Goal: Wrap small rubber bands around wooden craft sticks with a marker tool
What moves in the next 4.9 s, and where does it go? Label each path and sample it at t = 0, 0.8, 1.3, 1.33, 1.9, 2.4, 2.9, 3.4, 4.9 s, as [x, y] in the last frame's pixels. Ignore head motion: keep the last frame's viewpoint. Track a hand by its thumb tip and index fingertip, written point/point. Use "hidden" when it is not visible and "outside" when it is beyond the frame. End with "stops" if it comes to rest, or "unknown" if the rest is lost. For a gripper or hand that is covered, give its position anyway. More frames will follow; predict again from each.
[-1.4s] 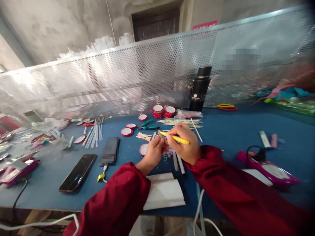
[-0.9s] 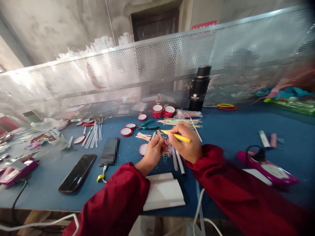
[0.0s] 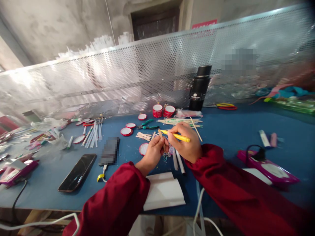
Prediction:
right hand: [169, 132]/[171, 137] [169, 132]/[170, 136] [169, 133]/[170, 137] [169, 133]/[170, 138] [169, 133]/[171, 137] [168, 134]/[170, 138] [167, 132]/[166, 131] [166, 131]/[167, 132] [168, 132]/[172, 136]

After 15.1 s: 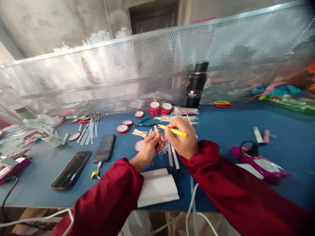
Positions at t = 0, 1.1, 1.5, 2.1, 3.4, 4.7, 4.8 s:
yellow marker pen: [173, 130] [174, 130] [174, 131] [173, 131] [170, 136] [173, 134] [174, 133]
right hand: [166, 127]/[170, 131] [166, 127]/[171, 131] [167, 127]/[171, 132] [166, 128]/[169, 131] [165, 133]/[167, 136] [167, 131]/[169, 134] [167, 130]/[170, 134]

